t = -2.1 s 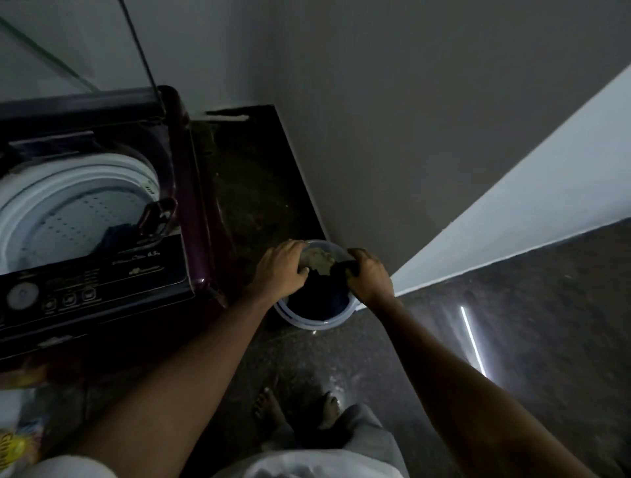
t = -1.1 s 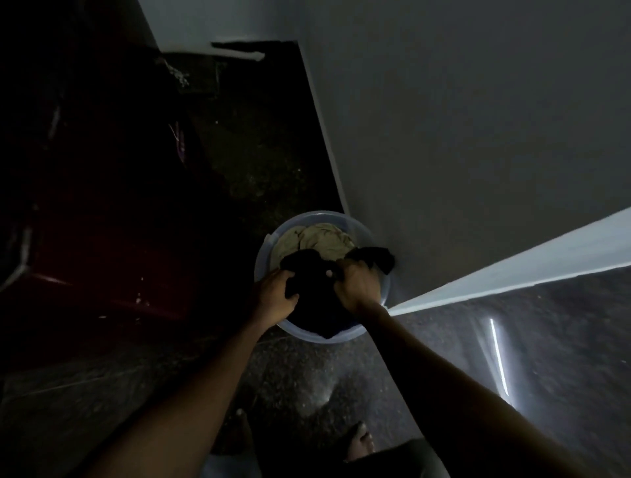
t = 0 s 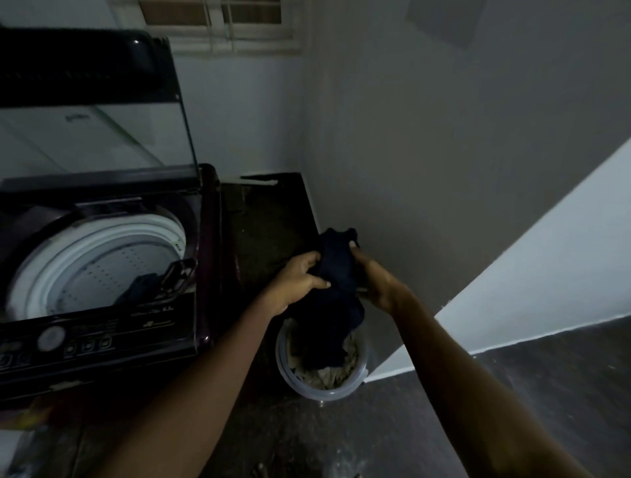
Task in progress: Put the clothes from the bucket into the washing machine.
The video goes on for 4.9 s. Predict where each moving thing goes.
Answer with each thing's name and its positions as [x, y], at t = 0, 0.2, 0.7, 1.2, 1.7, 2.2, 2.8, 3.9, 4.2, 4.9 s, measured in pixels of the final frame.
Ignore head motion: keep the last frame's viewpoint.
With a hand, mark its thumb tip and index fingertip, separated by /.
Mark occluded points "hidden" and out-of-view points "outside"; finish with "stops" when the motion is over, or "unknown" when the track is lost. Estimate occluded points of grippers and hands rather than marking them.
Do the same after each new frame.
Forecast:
dark navy garment: [330, 296] [329, 296] [328, 281] [333, 256] [341, 289] [325, 282] [325, 253] [299, 223] [268, 205] [136, 241]
left hand: [329, 283]/[335, 264] [320, 293]/[320, 276] [324, 222]/[326, 223] [320, 192]/[327, 189] [327, 287]/[309, 233] [324, 232]/[304, 209] [285, 234]/[263, 210] [283, 199]/[245, 178] [241, 186]/[201, 162] [46, 205]/[14, 172]
right hand: [351, 245]/[340, 257] [345, 246]/[344, 246] [338, 233]/[328, 225] [327, 293]/[341, 256] [349, 245]/[345, 235] [354, 281]/[366, 236] [385, 250]/[376, 244] [323, 250]/[328, 223] [308, 225]/[291, 216] [108, 221]/[106, 215]

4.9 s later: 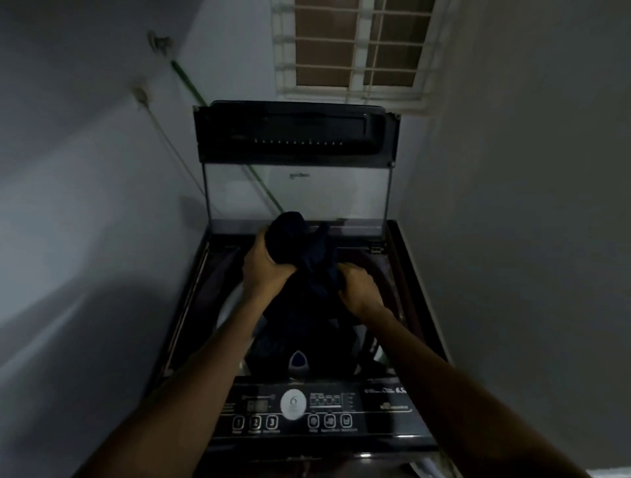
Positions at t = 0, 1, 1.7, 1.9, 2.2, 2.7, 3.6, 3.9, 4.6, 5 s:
dark navy garment: [306, 291] [287, 323] stops
large beige cloth: [464, 439] [464, 439] [464, 439] [464, 439] [464, 439] [471, 431] [463, 428] [500, 433] outside [598, 416]
left hand: [296, 263]/[273, 229] [384, 316]/[380, 287] [548, 420]/[534, 382] [536, 421]/[524, 386] [528, 429]/[512, 398] [461, 436]/[456, 418] [459, 449]/[442, 432] [494, 445]/[470, 413] [608, 367]/[617, 370] [559, 327]/[568, 326]
right hand: [339, 283]/[333, 276] [415, 316]/[411, 303] [580, 422]/[564, 402] [575, 432]/[558, 411] [559, 435]/[547, 412] [480, 441]/[478, 425] [468, 438]/[466, 434] [523, 423]/[518, 426] [630, 407]/[622, 383] [609, 386]/[591, 377]

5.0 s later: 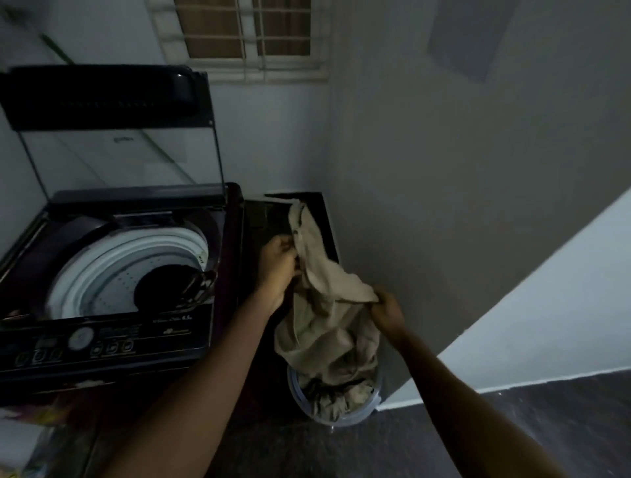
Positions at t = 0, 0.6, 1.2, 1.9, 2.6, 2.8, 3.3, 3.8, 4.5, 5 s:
large beige cloth: [327, 315] [336, 322] [351, 322] [329, 287] [359, 315] [351, 310] [332, 272] [343, 307] [337, 273] [333, 255]
left hand: [299, 246]/[303, 245] [334, 255]/[333, 248] [297, 271]/[301, 239] [327, 213]/[316, 213] [355, 293]/[313, 228] [335, 240]/[313, 210] [318, 208]/[299, 197] [300, 260]/[294, 245] [350, 264]/[286, 223] [309, 189]/[284, 185]
right hand: [365, 296]/[361, 292] [350, 267]/[347, 245] [377, 260]/[364, 256] [334, 318]/[346, 278] [359, 241]/[345, 243] [359, 237]/[347, 225] [359, 309]/[360, 311] [392, 273]/[385, 269] [347, 219]/[331, 220] [333, 302]/[365, 254]

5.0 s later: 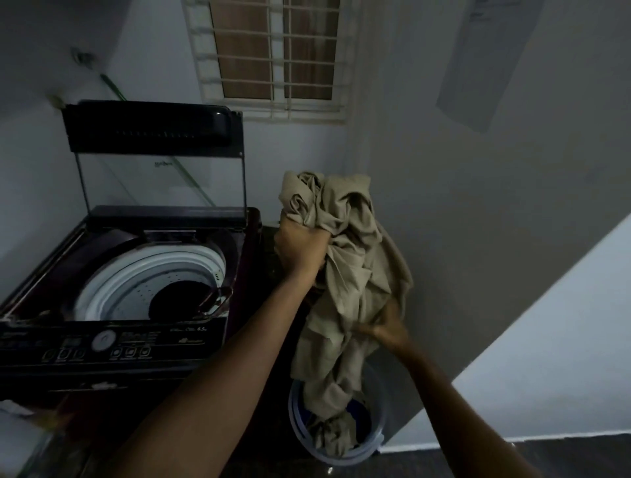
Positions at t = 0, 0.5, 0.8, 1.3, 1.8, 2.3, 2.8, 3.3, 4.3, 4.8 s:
large beige cloth: [343, 281] [332, 281] [323, 280] [301, 268] [311, 262] [277, 223] [181, 242] [196, 261] [171, 318] [171, 318]
left hand: [326, 216]/[305, 211] [291, 232]/[263, 220] [291, 245]/[260, 209] [278, 223]/[232, 197] [277, 196]/[241, 190] [245, 201]/[204, 178] [99, 197]/[63, 178] [126, 242]/[102, 215] [211, 273]/[212, 256] [301, 334]/[298, 309]
right hand: [342, 322]/[374, 280] [374, 244]/[375, 231] [314, 209]/[313, 201] [279, 229]/[271, 218] [333, 275]/[332, 280] [263, 177]/[253, 174] [117, 182]/[119, 180] [143, 223]/[144, 221] [231, 275]/[237, 268] [322, 330]/[322, 325]

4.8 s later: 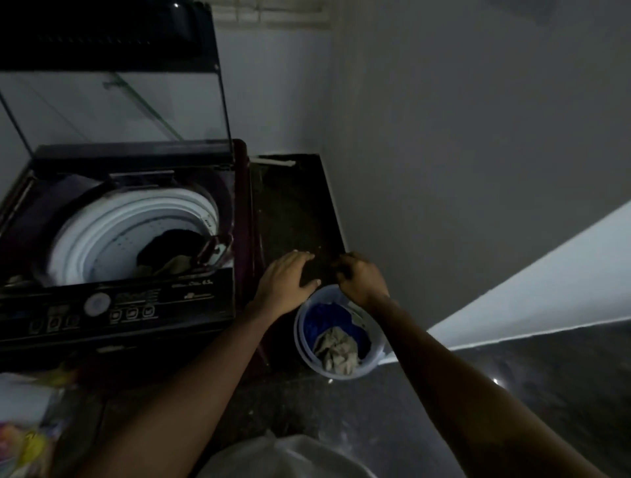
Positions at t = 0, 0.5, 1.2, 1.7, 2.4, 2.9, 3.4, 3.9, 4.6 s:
small beige garment: [337, 350] [337, 350] [339, 348] [353, 316] [365, 271] [376, 280] [340, 228] [299, 233] [136, 209]
left hand: [318, 279]/[311, 254] [335, 324]/[334, 301] [331, 360]/[330, 343] [356, 332]/[343, 310] [367, 226]/[367, 216] [368, 283]/[340, 221] [329, 193]/[316, 188] [258, 196]/[271, 192] [106, 203]/[105, 181]
right hand: [338, 273]/[336, 268] [364, 316]/[364, 306] [343, 370]/[342, 354] [366, 313]/[358, 305] [360, 292]/[365, 267] [365, 231]/[358, 228] [359, 255]/[361, 228] [313, 235]/[312, 230] [132, 213]/[135, 184]

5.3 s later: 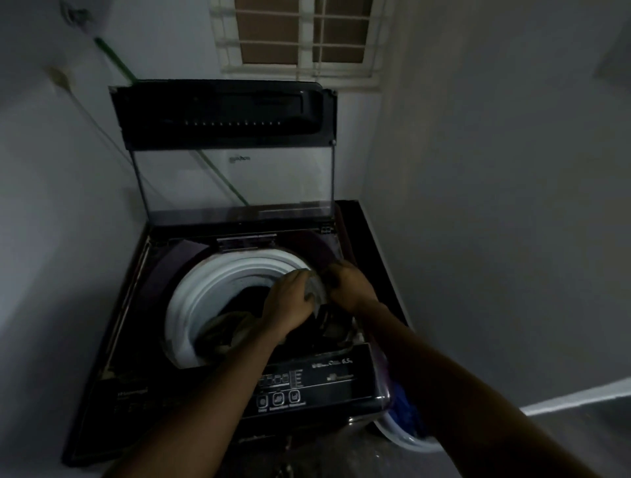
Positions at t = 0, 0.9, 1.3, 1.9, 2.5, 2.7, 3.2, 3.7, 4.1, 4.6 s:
royal blue and black garment: [404, 412] [404, 412] [404, 412] [410, 395] [463, 386] [498, 380] [556, 368] [535, 334] [580, 361] [561, 335]
left hand: [309, 292]/[309, 268] [493, 364]/[482, 339] [452, 377]/[445, 360] [401, 392]/[398, 376] [459, 374]/[440, 348] [496, 363]/[462, 331] [517, 313]/[509, 303] [513, 260]/[498, 255] [539, 351]/[516, 299] [537, 275]/[512, 259]
right hand: [330, 288]/[325, 275] [514, 359]/[505, 349] [481, 380]/[474, 367] [422, 402]/[423, 400] [471, 359]/[458, 346] [499, 341]/[479, 325] [554, 325]/[551, 307] [520, 339]/[511, 325] [565, 299]/[536, 281] [565, 314]/[556, 272]

